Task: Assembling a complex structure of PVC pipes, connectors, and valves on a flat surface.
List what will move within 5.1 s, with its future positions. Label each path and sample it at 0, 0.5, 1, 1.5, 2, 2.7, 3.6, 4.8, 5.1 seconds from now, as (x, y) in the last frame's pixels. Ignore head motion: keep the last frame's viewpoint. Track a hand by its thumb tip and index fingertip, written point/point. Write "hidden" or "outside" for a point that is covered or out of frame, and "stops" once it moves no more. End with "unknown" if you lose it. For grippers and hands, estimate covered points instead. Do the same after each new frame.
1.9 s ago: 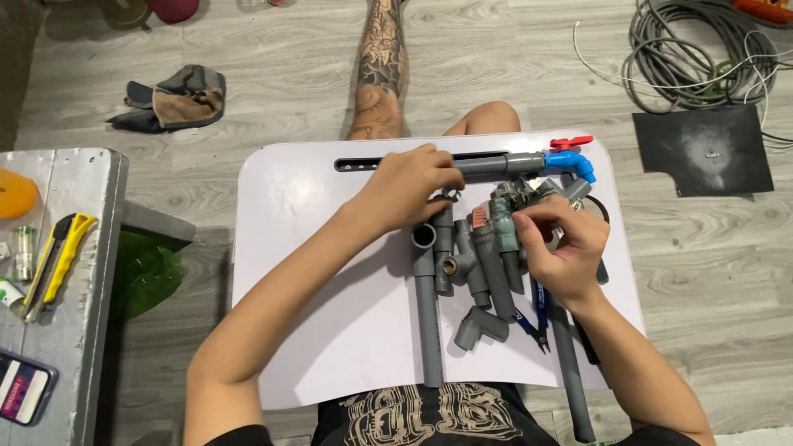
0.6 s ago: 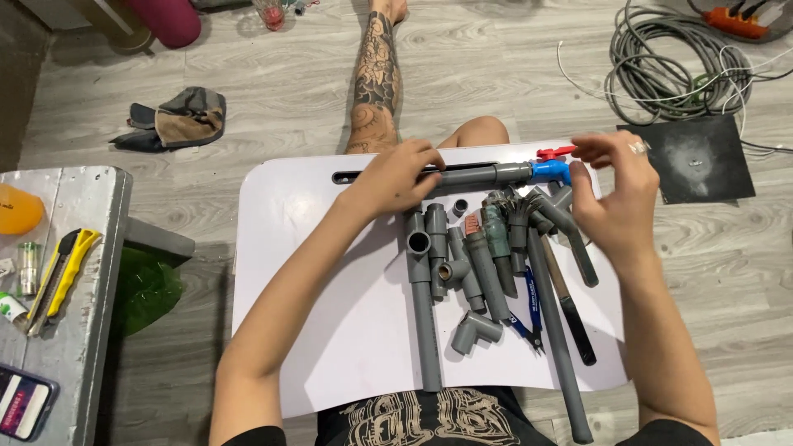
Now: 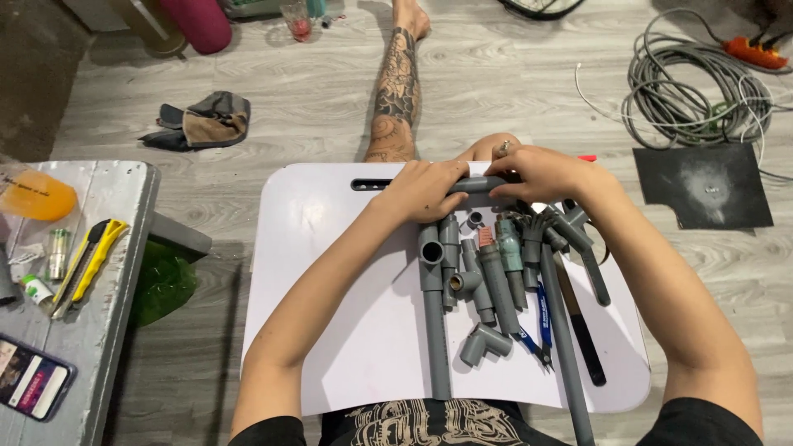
blue tap with red handle: (582, 162) (588, 148) (597, 69) (412, 192) (388, 227) (340, 195) (354, 202) (434, 308) (428, 282)
grey threaded coupler: hidden hidden hidden (468, 221) (450, 233) (399, 179) (417, 195) (477, 294) (481, 278)
short grey PVC pipe: (481, 186) (480, 181) (531, 165) (553, 261) (508, 238) (561, 204) (510, 258) (509, 239) (509, 239)
grey PVC tee fitting: hidden hidden (442, 185) (416, 196) stops
left hand: (459, 194)/(462, 169) (465, 197)/(471, 163) (466, 188)/(461, 165) (433, 224)/(427, 180) (427, 248)/(412, 225) (387, 197)/(369, 181) (394, 209)/(383, 191) (451, 306)/(450, 279) (464, 300)/(448, 280)
right hand: (494, 197)/(493, 183) (502, 189)/(491, 167) (538, 146)/(531, 137) (514, 260)/(515, 255) (509, 234)/(489, 215) (549, 212)/(557, 199) (494, 277)/(505, 212) (470, 295)/(465, 273) (487, 275)/(472, 273)

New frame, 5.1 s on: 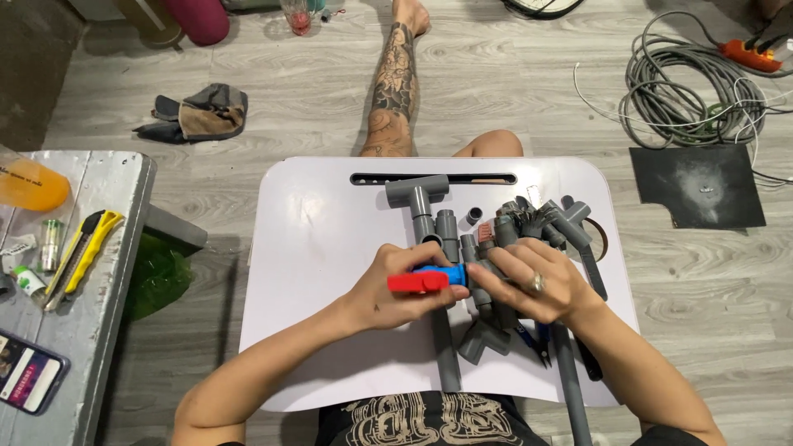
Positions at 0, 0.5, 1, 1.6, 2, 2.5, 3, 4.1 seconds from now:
blue tap with red handle: (428, 279) (420, 274) (417, 271) (412, 256) (410, 262) (412, 260) (388, 231) (431, 283)
grey threaded coupler: (481, 275) (480, 268) (481, 265) (476, 253) (478, 262) (483, 267) (482, 246) (473, 256)
left hand: (464, 296)/(448, 276) (452, 288)/(442, 262) (448, 278)/(436, 261) (446, 267)/(438, 250) (446, 273)/(433, 266) (447, 274)/(436, 272) (419, 233)/(421, 231) (462, 307)/(457, 278)
right hand: (488, 272)/(472, 270) (478, 283)/(470, 261) (478, 278)/(477, 251) (477, 266)/(479, 238) (483, 266)/(477, 270) (490, 310)/(503, 205) (485, 268)/(477, 253) (478, 292)/(468, 287)

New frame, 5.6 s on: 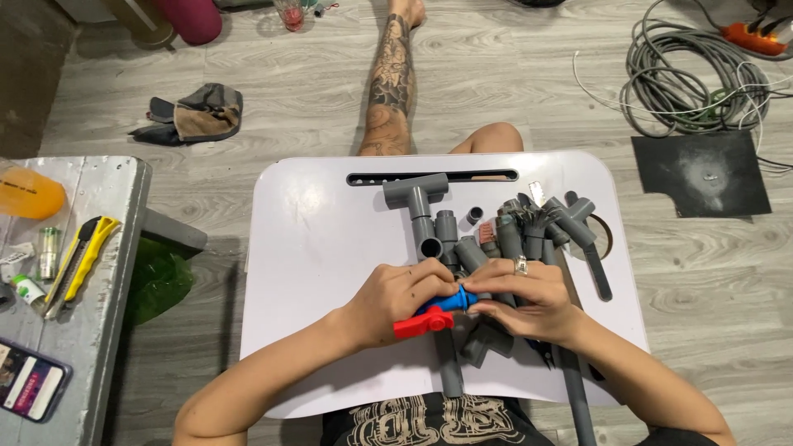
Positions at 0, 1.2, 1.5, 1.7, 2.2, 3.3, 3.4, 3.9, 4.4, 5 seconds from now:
blue tap with red handle: (436, 312) (408, 260) (371, 212) (368, 219) (387, 250) (386, 242) stops
grey PVC tee fitting: (415, 191) (415, 191) (415, 191) (415, 191) (415, 191) (416, 185) (422, 181) (495, 191) (509, 257) (495, 267)
grey PVC tee with pipe stub: (430, 249) (430, 249) (430, 249) (430, 249) (430, 249) (428, 250) (426, 248) (424, 255) (432, 257) (429, 279)
long grey PVC pipe: (447, 354) (447, 354) (447, 354) (447, 354) (447, 354) (436, 340) (426, 342) (361, 341) (329, 251) (312, 276)
left hand: (455, 313)/(449, 290) (424, 236)/(430, 210) (369, 215)/(364, 179) (369, 222)/(361, 198) (379, 270)/(387, 233) (432, 260)/(426, 233) (431, 258)/(425, 232) (433, 271)/(446, 237) (435, 272)/(457, 244) (434, 285)/(433, 268)
right hand: (470, 303)/(469, 290) (502, 257)/(495, 263) (490, 257)/(488, 270) (488, 255)/(486, 268) (487, 255)/(484, 268) (489, 254)/(484, 267) (493, 253)/(487, 268) (537, 227)/(547, 208) (501, 267)/(494, 230) (461, 298)/(480, 268)

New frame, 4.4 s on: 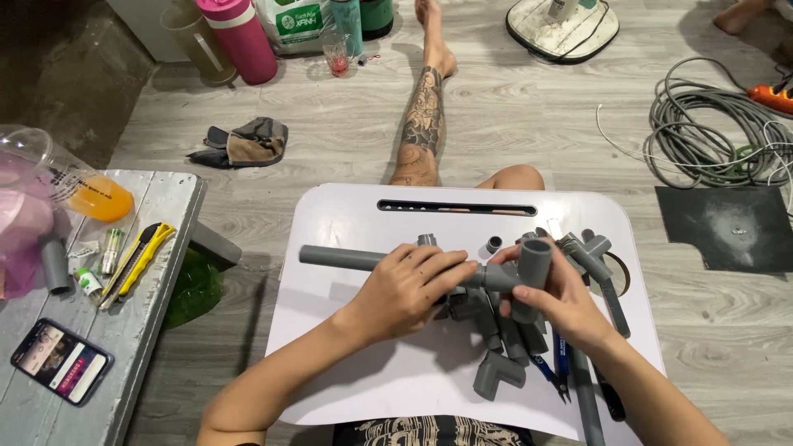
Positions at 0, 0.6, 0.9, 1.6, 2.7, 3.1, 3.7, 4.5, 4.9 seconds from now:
grey PVC tee fitting: (527, 278) (512, 288) (519, 305) (529, 306) (442, 366) (438, 360) (444, 355) stops
grey PVC tee with pipe stub: (454, 273) (450, 294) (443, 300) (423, 284) (420, 265) (426, 269) (455, 283) (471, 282) (473, 285)
long grey PVC pipe: (359, 260) (341, 283) (347, 280) (333, 271) (333, 269) (337, 271) (351, 269) (380, 243) (377, 256)
left hand: (455, 287)/(478, 262) (454, 301)/(453, 285) (462, 311)/(447, 285) (446, 319)/(446, 247) (447, 281)/(436, 239) (450, 282)/(440, 242) (452, 302)/(468, 276) (431, 252)/(443, 234) (439, 268)/(438, 247)
right hand: (518, 289)/(512, 254) (479, 317)/(498, 288) (484, 317)/(507, 297) (493, 307)/(491, 321) (458, 379)/(446, 367) (454, 366)/(460, 348) (482, 291)/(474, 267) (492, 292)/(491, 261) (500, 290)/(494, 265)

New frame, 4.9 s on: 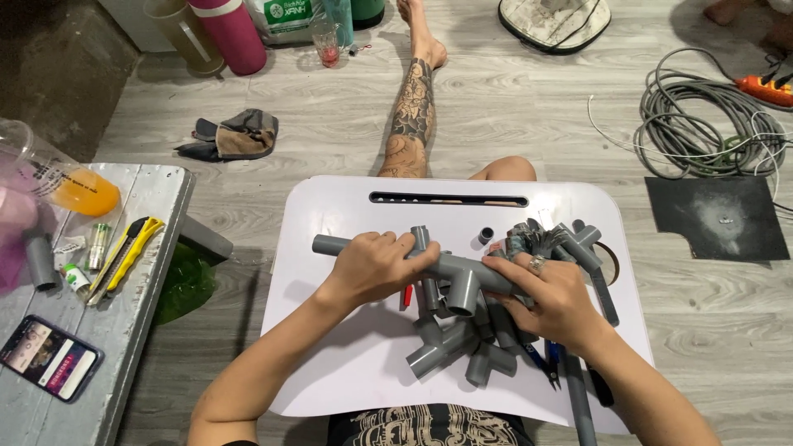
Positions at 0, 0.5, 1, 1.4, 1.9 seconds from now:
grey PVC tee with pipe stub: (465, 279) (498, 243) (494, 245) (491, 250) (488, 251)
long grey PVC pipe: (369, 251) (365, 217) (387, 205) (388, 212) (407, 203)
left hand: (432, 263)/(431, 242) (387, 213)/(401, 183) (384, 215)/(406, 198) (361, 219)/(371, 198) (376, 210)/(383, 190)
right hand: (492, 283)/(486, 259) (513, 256)/(523, 225) (512, 260)/(520, 228) (505, 266)/(513, 234) (505, 272)/(512, 234)

